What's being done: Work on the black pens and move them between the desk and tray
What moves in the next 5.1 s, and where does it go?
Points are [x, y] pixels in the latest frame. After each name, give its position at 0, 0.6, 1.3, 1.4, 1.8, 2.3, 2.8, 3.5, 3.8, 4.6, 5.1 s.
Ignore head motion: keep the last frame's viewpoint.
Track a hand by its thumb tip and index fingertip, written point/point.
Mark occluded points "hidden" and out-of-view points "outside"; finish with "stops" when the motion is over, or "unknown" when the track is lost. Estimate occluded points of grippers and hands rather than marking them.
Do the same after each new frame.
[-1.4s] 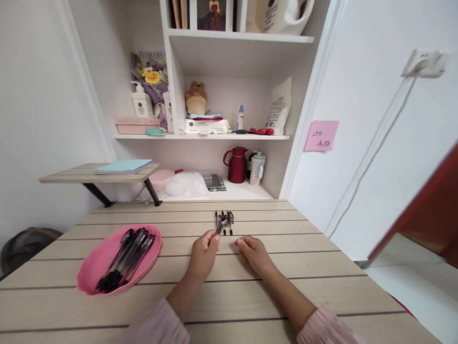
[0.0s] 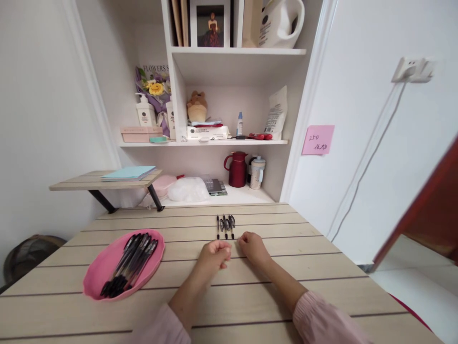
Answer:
black gel pen: [231, 227] [231, 225] [214, 252] [214, 252] [216, 252] [229, 252] [232, 251] stops
left hand: [229, 250]/[231, 250] [230, 258]/[230, 255] [215, 241]/[218, 242] [217, 241]/[219, 243] [219, 241]/[222, 243] [232, 252]/[235, 255] [235, 255]/[235, 266] [236, 257]/[235, 267] [236, 255]/[237, 264] [235, 256]/[238, 259] [235, 256]/[238, 260]
right hand: [241, 241]/[240, 247] [235, 233]/[237, 235] [237, 231]/[238, 237] [237, 225]/[238, 229] [237, 228]/[238, 226] [243, 230]/[244, 232] [239, 236]/[241, 238] [238, 239]/[241, 244] [242, 236]/[238, 237] [240, 238]/[239, 240] [239, 239]/[243, 245]

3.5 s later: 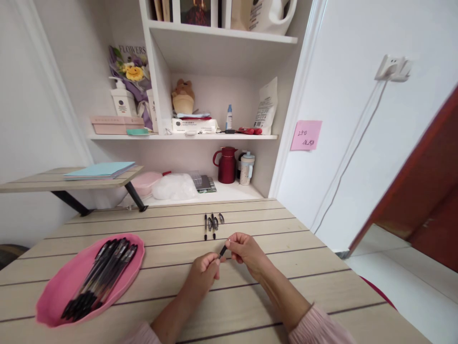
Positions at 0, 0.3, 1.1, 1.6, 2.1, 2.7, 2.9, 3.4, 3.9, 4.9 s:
black gel pen: [218, 258] [219, 257] [219, 257] [219, 258] [219, 257] [218, 259] [218, 259] [205, 260] [204, 256] [218, 258]
clear and black pen cap: [221, 219] [221, 219] [221, 219] [221, 219] [221, 219] [221, 219] [221, 219] [221, 219] [224, 217] [225, 245]
small silver pen tip: [228, 244] [227, 241] [228, 241] [228, 244] [229, 243] [227, 245] [227, 244] [213, 233] [212, 233] hidden
left hand: [223, 261]/[221, 272] [222, 260]/[223, 269] [221, 260]/[225, 263] [222, 260]/[226, 263] [221, 260]/[225, 263] [222, 259]/[225, 263] [221, 260]/[225, 263] [212, 250]/[217, 252] [210, 249]/[215, 253] [220, 258]/[222, 265]
right hand: [224, 242]/[229, 246] [229, 238]/[225, 239] [227, 241]/[226, 243] [226, 241]/[231, 248] [227, 241]/[225, 245] [226, 244]/[229, 247] [225, 244]/[225, 245] [227, 226]/[227, 227] [222, 222]/[224, 220] [222, 241]/[222, 245]

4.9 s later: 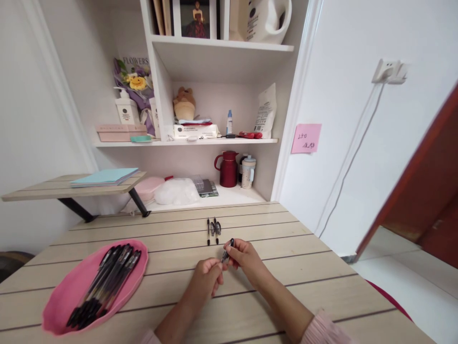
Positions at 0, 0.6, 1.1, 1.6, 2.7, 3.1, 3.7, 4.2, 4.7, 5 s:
black gel pen: [221, 264] [221, 259] [114, 249] hidden hidden hidden hidden hidden hidden hidden
black gel pen: [216, 231] [216, 231] [216, 231] [216, 231] [210, 234] [196, 254] [216, 257] stops
clear and black pen cap: [228, 250] [227, 246] [123, 235] hidden hidden hidden hidden hidden hidden hidden
left hand: [223, 263]/[226, 271] [223, 263]/[225, 273] [123, 251]/[125, 254] [92, 278]/[92, 283] [204, 251]/[204, 248] [199, 250]/[201, 250] [216, 259]/[222, 259] [220, 262]/[225, 265] stops
right hand: [225, 246]/[225, 250] [224, 252]/[224, 253] [228, 267]/[228, 271] [228, 265]/[228, 270] [214, 247]/[215, 255] [221, 234]/[223, 229] [229, 239]/[228, 239] [229, 239]/[229, 239] [225, 242]/[227, 245] [224, 241]/[227, 247]

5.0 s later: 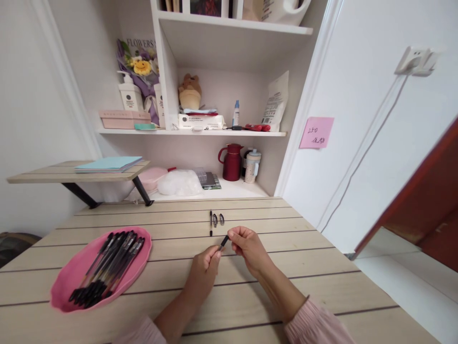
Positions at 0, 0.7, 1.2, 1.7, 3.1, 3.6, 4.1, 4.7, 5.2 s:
black gel pen: [219, 248] [221, 249] [220, 251] [221, 253] [206, 247] [219, 249] [221, 248] [220, 249] [189, 231]
clear and black pen cap: [222, 219] [222, 219] [222, 219] [222, 219] [224, 218] [240, 225] [234, 229] [228, 237] [197, 217]
small silver pen tip: [228, 235] [231, 232] [229, 237] [230, 239] [211, 224] [228, 233] hidden hidden hidden
left hand: [221, 253]/[226, 253] [223, 254]/[229, 254] [222, 254]/[228, 255] [224, 255]/[230, 258] [210, 241]/[214, 241] [221, 251]/[225, 249] [223, 252]/[227, 252] [224, 253]/[229, 258] [189, 235]/[192, 228]
right hand: [228, 232]/[231, 237] [231, 233]/[228, 235] [229, 236]/[230, 237] [230, 235]/[230, 238] [225, 222]/[225, 219] [242, 220]/[243, 225] [235, 224]/[235, 224] [226, 235]/[227, 236] [249, 230]/[250, 236]

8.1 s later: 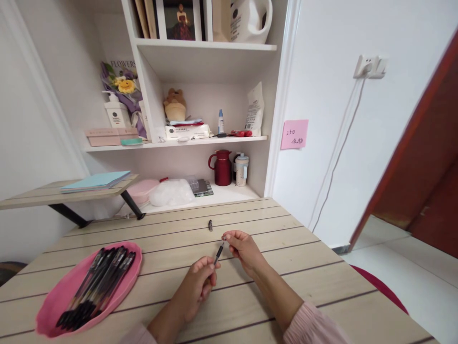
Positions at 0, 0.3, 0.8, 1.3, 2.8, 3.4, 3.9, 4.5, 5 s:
black gel pen: [214, 265] [215, 263] [214, 263] [215, 262] [216, 263] [216, 264] [214, 262] [195, 260] [202, 259]
small silver pen tip: [225, 241] [225, 241] [223, 243] [223, 242] [224, 243] [222, 245] [221, 243] [195, 232] [206, 234]
left hand: [216, 266]/[218, 269] [216, 267]/[219, 269] [217, 266]/[218, 265] [217, 265]/[218, 266] [217, 266]/[220, 264] [217, 266]/[220, 265] [215, 265]/[218, 265] [196, 252]/[198, 254] [203, 257]/[206, 259]
right hand: [225, 236]/[224, 238] [225, 236]/[225, 239] [222, 240]/[223, 245] [222, 240]/[223, 244] [223, 240]/[222, 246] [221, 244]/[221, 246] [221, 243]/[220, 245] [211, 225]/[214, 226] [213, 222]/[218, 228]

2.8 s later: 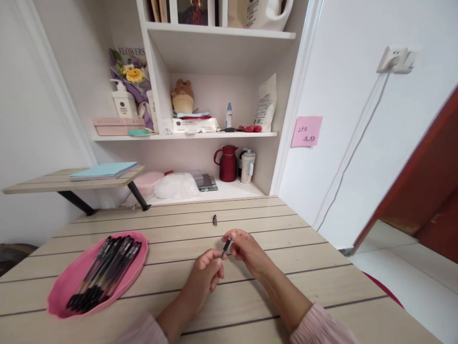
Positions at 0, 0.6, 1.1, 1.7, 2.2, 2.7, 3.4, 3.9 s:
black gel pen: [221, 257] [221, 258] [219, 256] [199, 253] [206, 253] [216, 253] [213, 256] [212, 256]
clear and black pen cap: [215, 221] [215, 221] [215, 221] [214, 220] [222, 217] [233, 224] [220, 240] [219, 241]
small silver pen tip: [230, 238] [229, 240] [228, 238] [201, 226] [213, 229] [224, 236] hidden hidden
left hand: [223, 260]/[225, 258] [223, 260]/[225, 259] [221, 259]/[223, 259] [202, 245]/[204, 247] [208, 250]/[211, 252] [216, 258]/[219, 258] [217, 258]/[217, 262] [213, 257]/[216, 259]
right hand: [230, 235]/[228, 241] [228, 239]/[227, 241] [228, 238]/[226, 240] [216, 220]/[219, 220] [219, 217]/[223, 223] [233, 222]/[231, 222] [217, 238]/[218, 238] [216, 239]/[217, 241]

